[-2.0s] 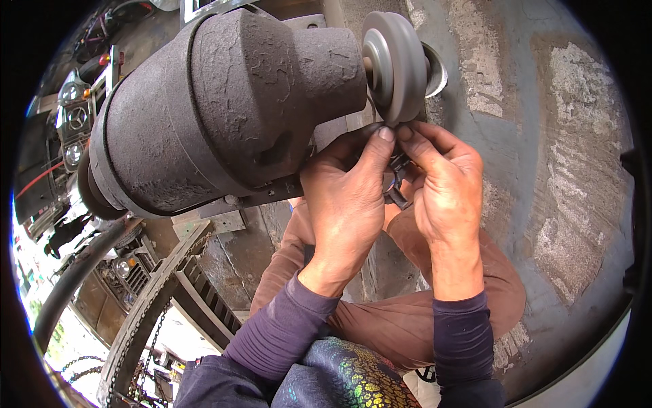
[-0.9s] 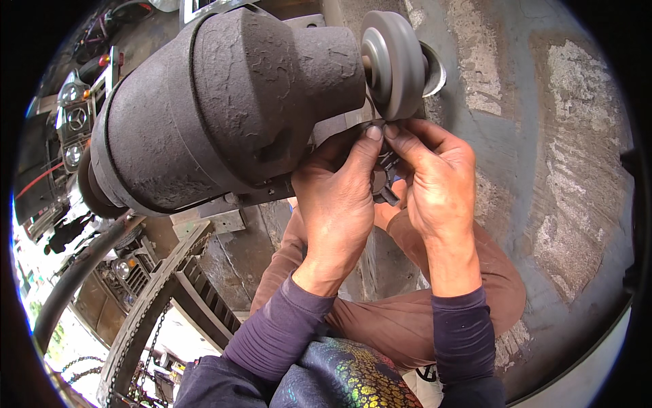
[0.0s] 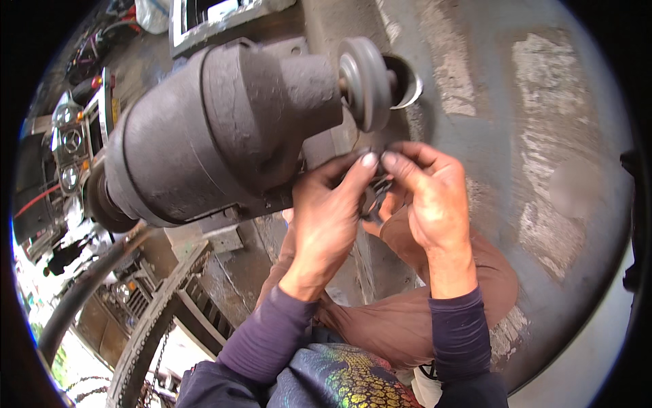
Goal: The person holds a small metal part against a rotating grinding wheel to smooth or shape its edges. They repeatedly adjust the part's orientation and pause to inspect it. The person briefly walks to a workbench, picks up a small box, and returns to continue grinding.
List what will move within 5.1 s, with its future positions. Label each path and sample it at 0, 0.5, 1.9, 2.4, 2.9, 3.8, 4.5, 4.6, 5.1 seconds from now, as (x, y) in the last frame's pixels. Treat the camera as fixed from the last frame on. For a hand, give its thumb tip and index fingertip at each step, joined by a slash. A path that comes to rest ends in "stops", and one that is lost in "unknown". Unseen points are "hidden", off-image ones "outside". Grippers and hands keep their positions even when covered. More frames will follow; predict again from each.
small black brush holder with wired carbon brush: (375, 190) (411, 329) outside outside outside hidden hidden hidden hidden
left hand: (371, 157)/(379, 161) (412, 333)/(412, 316) outside outside outside (234, 399)/(236, 391) (147, 338)/(166, 324) (143, 352)/(156, 338) unknown
right hand: (389, 157)/(382, 154) (425, 338)/(434, 331) outside outside outside (268, 374)/(275, 369) (166, 355)/(174, 350) (154, 351)/(162, 344) (184, 375)/(192, 363)

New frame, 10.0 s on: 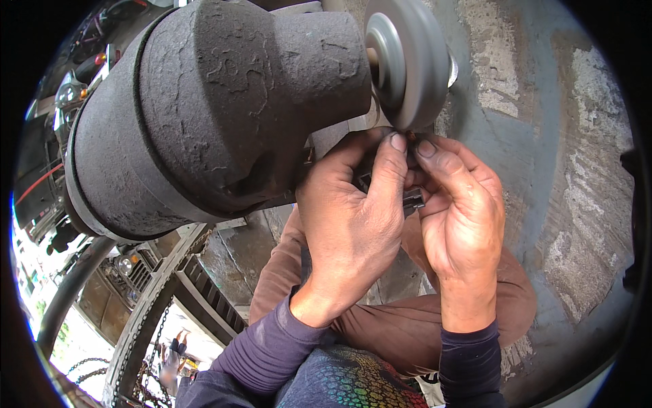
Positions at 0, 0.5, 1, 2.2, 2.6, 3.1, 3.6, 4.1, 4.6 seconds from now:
small black brush holder with wired carbon brush: (407, 184) (406, 182) (401, 182) (403, 188) (408, 189) (383, 206) (387, 213) (398, 207) (400, 202)
left hand: (402, 139)/(405, 142) (398, 138)/(403, 143) (389, 135)/(400, 146) (392, 136)/(403, 144) (398, 151)/(396, 150) (384, 170)/(383, 169) (391, 154)/(394, 172) (392, 154)/(404, 162) (392, 148)/(401, 154)
right hand: (431, 143)/(416, 137) (429, 141)/(415, 135) (425, 142)/(407, 133) (422, 141)/(407, 133) (424, 154)/(415, 150) (402, 173)/(393, 164) (419, 158)/(399, 149) (427, 143)/(402, 140) (428, 142)/(404, 130)

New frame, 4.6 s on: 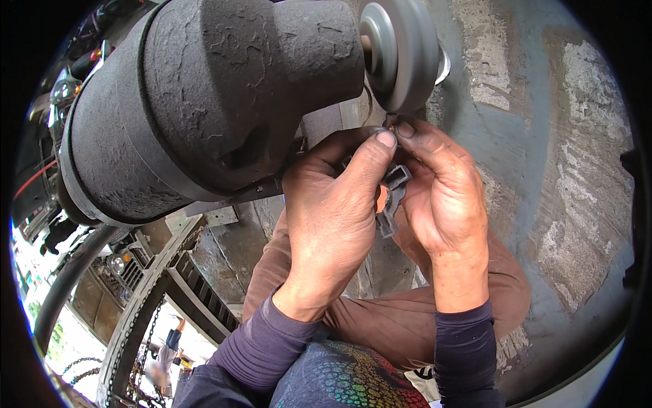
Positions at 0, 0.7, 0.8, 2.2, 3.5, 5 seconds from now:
right hand: (420, 128)/(396, 117) (421, 129)/(396, 119) (421, 129)/(396, 119) (417, 122)/(393, 110) (410, 120)/(388, 110) (417, 122)/(392, 110)

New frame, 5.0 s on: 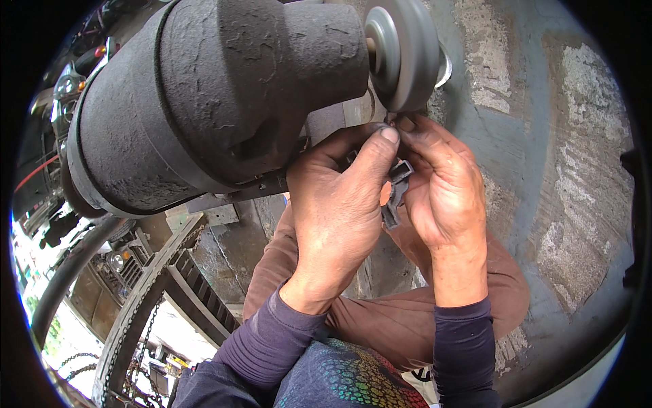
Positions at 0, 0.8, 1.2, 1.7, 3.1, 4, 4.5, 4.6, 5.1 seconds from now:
small black brush holder with wired carbon brush: (396, 182) (390, 191) (393, 183) (399, 181) (338, 255) (331, 243) (330, 245) (332, 245) (337, 259)
left hand: (389, 133)/(395, 136) (381, 138)/(389, 143) (384, 130)/(392, 136) (391, 131)/(397, 135) (353, 202)/(362, 205) (321, 204)/(340, 188) (345, 253)/(349, 202) (343, 257)/(350, 209) (343, 264)/(354, 218)
right hand: (419, 123)/(395, 111) (408, 126)/(387, 114) (412, 122)/(389, 110) (420, 121)/(397, 110) (376, 215)/(385, 203) (374, 255)/(378, 241) (374, 250)/(376, 243) (366, 253)/(374, 244) (364, 257)/(371, 252)

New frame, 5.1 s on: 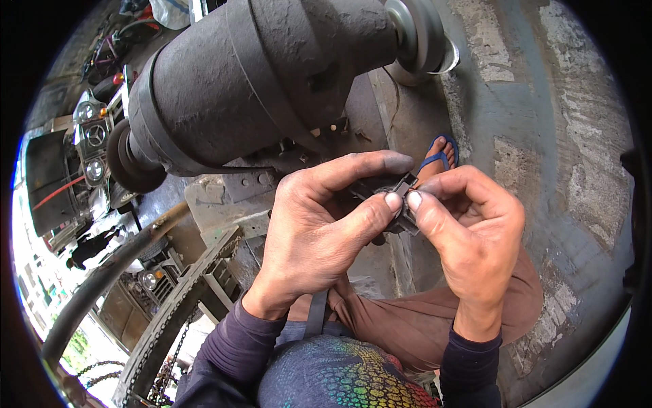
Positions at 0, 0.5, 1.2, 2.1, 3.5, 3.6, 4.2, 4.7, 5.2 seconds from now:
small black brush holder with wired carbon brush: (391, 201) (386, 204) (381, 204) (383, 203) (381, 209) (380, 209) (379, 205) (400, 184) (413, 152)
left hand: (399, 201)/(401, 161) (384, 211)/(394, 169) (388, 198)/(386, 163) (388, 202)/(390, 163) (371, 184)/(388, 167) (371, 184)/(388, 167) (369, 183)/(387, 168) (407, 162)/(406, 160) (419, 112)/(417, 123)
right hand: (416, 197)/(421, 192) (410, 193)/(415, 192) (412, 202)/(415, 185) (415, 206)/(420, 195) (415, 209)/(407, 196) (415, 211)/(407, 198) (414, 199)/(420, 188) (432, 169)/(422, 153) (426, 129)/(427, 117)

